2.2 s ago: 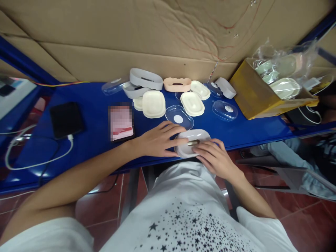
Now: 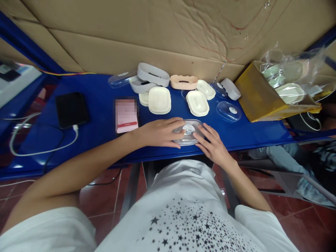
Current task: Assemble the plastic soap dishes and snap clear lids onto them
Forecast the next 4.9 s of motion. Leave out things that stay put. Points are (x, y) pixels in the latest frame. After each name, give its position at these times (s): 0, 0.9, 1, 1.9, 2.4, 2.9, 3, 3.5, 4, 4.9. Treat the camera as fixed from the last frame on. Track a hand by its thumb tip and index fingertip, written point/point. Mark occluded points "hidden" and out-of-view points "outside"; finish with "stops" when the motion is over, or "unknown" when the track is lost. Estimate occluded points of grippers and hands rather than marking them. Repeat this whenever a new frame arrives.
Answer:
grey slotted soap dish: (187, 134) (181, 110) (182, 110) (182, 105) stops
clear plastic lid: (188, 130) (181, 107) (182, 107) (182, 102) stops
cream soap dish tray: (197, 103) (197, 103) (201, 100) (208, 103) (225, 119) (233, 120) (233, 120) (233, 120) (233, 120) (235, 129)
peach slotted soap dish: (184, 82) (184, 82) (184, 82) (184, 82) (184, 82) (184, 82) (183, 81) (236, 106) (220, 117) (233, 122)
clear plastic lid: (229, 111) (229, 111) (229, 111) (186, 132) (187, 131) stops
cream soap dish tray: (160, 100) (149, 97) (144, 101) (147, 102) stops
left hand: (180, 146)/(183, 135) (175, 119)/(176, 108) (174, 121)/(178, 113) (179, 146)/(183, 136) (176, 140)/(183, 132) stops
right hand: (198, 145)/(193, 135) (189, 123)/(186, 104) (205, 113)/(204, 98) (208, 119)/(209, 114) (219, 122)/(217, 112) (199, 89)/(196, 81) (193, 91)/(189, 84) (247, 103)/(241, 105) (238, 112)/(231, 111) (237, 134)/(235, 129)

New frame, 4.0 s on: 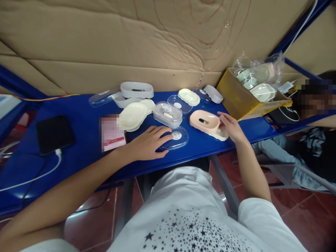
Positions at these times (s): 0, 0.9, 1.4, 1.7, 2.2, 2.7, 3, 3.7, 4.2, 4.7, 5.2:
grey slotted soap dish: (168, 115) (168, 115) (168, 115) (168, 115) (168, 115) (168, 115) (168, 115) (168, 115) (168, 115) (170, 114) (191, 118)
clear plastic lid: (168, 112) (168, 112) (168, 112) (168, 112) (168, 112) (168, 112) (168, 112) (168, 112) (168, 112) (170, 111) (191, 116)
peach slotted soap dish: (205, 121) (216, 124) (220, 126) (206, 130) (183, 141) (178, 138) (178, 140) (178, 140) (198, 126) (217, 113) (217, 113)
clear plastic lid: (175, 138) (175, 138) (175, 137) (175, 137) (183, 136) (179, 135) (178, 136) (180, 136) (199, 124) (219, 110) (219, 110)
cream soap dish tray: (133, 116) (133, 116) (133, 116) (133, 116) (133, 116) (133, 116) (133, 116) (133, 116) (129, 113) (145, 109) (152, 110)
left hand: (166, 148)/(172, 139) (166, 148)/(172, 139) (166, 148)/(172, 138) (165, 147)/(171, 139) (171, 147)/(175, 140) (171, 148)/(179, 140) (171, 148)/(179, 141) (170, 146)/(184, 139) (154, 122)/(160, 111) (144, 115)/(146, 109) (145, 107)/(147, 103)
right hand: (221, 114)/(216, 114) (223, 135)/(221, 130) (225, 137)/(225, 131) (214, 142)/(211, 137) (195, 151)/(197, 136) (188, 150)/(183, 136) (187, 152)/(183, 135) (189, 151)/(184, 138) (206, 137)/(204, 124) (174, 121)/(171, 109) (197, 122)/(194, 109)

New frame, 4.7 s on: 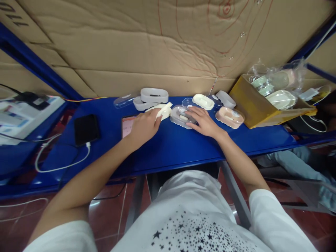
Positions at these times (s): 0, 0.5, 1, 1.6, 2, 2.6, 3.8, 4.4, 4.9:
grey slotted soap dish: (183, 117) (203, 122) stops
clear plastic lid: (183, 114) (202, 120) stops
cream soap dish tray: (160, 111) (166, 112) (178, 140) (199, 139) (181, 136) (180, 141) hidden hidden hidden
cream soap dish tray: (161, 109) (160, 110) (159, 110) (172, 128) (163, 122) (156, 125) stops
grey slotted soap dish: (154, 94) (154, 94) (154, 94) (154, 94) (154, 94) (165, 106) (184, 136) (183, 138) (181, 138)
clear plastic lid: (190, 104) (190, 104) (190, 104) (190, 104) (190, 104) (190, 104) (190, 104) (190, 104) (186, 96)
left hand: (159, 117)/(161, 111) (161, 109)/(162, 106) (167, 127)/(167, 117) (172, 141)/(175, 124) (163, 129)/(164, 118) (161, 116)/(163, 109) (177, 145)/(180, 142) (175, 147)/(177, 138) (176, 147)/(179, 128)
right hand: (186, 124)/(183, 112) (208, 126)/(206, 113) (193, 145)/(187, 142) (204, 152)/(205, 149) (189, 147)/(186, 144) (189, 154)/(183, 151) (191, 150)/(185, 141) (193, 131)/(187, 123) (193, 94)/(192, 95)

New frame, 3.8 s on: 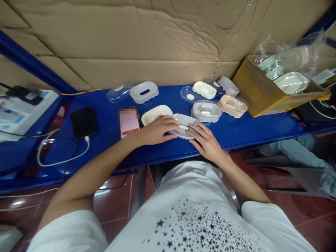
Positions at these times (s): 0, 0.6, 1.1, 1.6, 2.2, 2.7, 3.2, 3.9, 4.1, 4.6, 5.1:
cream soap dish tray: (156, 115) (156, 115) (156, 115) (156, 115) (156, 115) (159, 116) (172, 126) (186, 130) (190, 134) hidden hidden
grey slotted soap dish: (183, 127) (182, 130) (179, 129) (185, 130) (183, 133) (187, 121) (174, 89) stops
grey slotted soap dish: (144, 92) (144, 92) (144, 92) (144, 92) (144, 92) (144, 92) (144, 92) (181, 115) (186, 124) stops
clear plastic lid: (119, 92) (119, 92) (119, 92) (119, 92) (119, 92) (119, 92) (119, 92) (119, 92) (119, 92) (126, 95) (161, 110)
clear plastic lid: (190, 94) (190, 94) (185, 84) (184, 124) (184, 129) (187, 117) (174, 86) stops
left hand: (177, 137)/(180, 134) (175, 139)/(176, 129) (175, 139)/(178, 119) (177, 139)/(181, 110) (179, 141)/(186, 122) (163, 127)/(161, 112) (167, 113)/(169, 108) (175, 126)/(178, 123) (181, 134)/(186, 131) (134, 99)/(124, 92) (160, 119)/(162, 108)
right hand: (191, 142)/(184, 132) (193, 121)/(185, 113) (192, 81)/(191, 83) unknown

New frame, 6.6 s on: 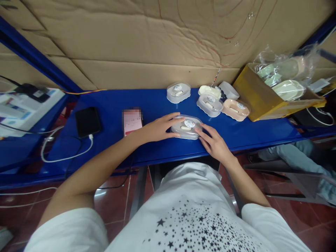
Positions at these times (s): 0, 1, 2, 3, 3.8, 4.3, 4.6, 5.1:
grey slotted soap dish: (209, 106) (209, 106) (178, 105) (170, 103) stops
clear plastic lid: (209, 103) (209, 103) (179, 102) (170, 101) stops
grey slotted soap dish: (186, 129) (171, 117) (146, 97) stops
clear plastic lid: (187, 125) (170, 114) (146, 94) stops
cream soap dish tray: (209, 92) (209, 92) (202, 100) (187, 135) (190, 132) (189, 120) (184, 102) (192, 129)
clear plastic lid: (221, 94) (221, 94) (210, 94) (188, 130) (199, 117) (208, 98) stops
grey slotted soap dish: (229, 90) (229, 90) (229, 90) (229, 90) (229, 90) (220, 90) (200, 111) (187, 143)
left hand: (180, 135)/(184, 118) (167, 122)/(165, 112) (170, 122)/(174, 114) (179, 143)/(185, 132) (176, 142)/(179, 135) (177, 133)/(172, 130) (175, 121)/(170, 119) (182, 142)/(181, 138)
right hand: (202, 140)/(194, 128) (196, 126)/(194, 111) (199, 112)/(197, 105) (198, 143)/(190, 132) (205, 124)/(202, 116) (223, 92)/(221, 93) (209, 115)/(201, 112) (212, 126)/(206, 118)

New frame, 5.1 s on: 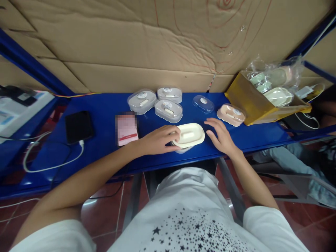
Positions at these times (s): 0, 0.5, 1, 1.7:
cream soap dish tray: (188, 134) (180, 118) (182, 139) hidden
grey slotted soap dish: (184, 148) (186, 140) (198, 130) (185, 136)
left hand: (179, 147)/(178, 143) (175, 133)/(171, 129) (177, 147)/(184, 134) (177, 148)/(181, 141)
right hand: (208, 131)/(203, 123) (198, 153)/(194, 143) (203, 142)/(200, 137) (193, 146)/(187, 137)

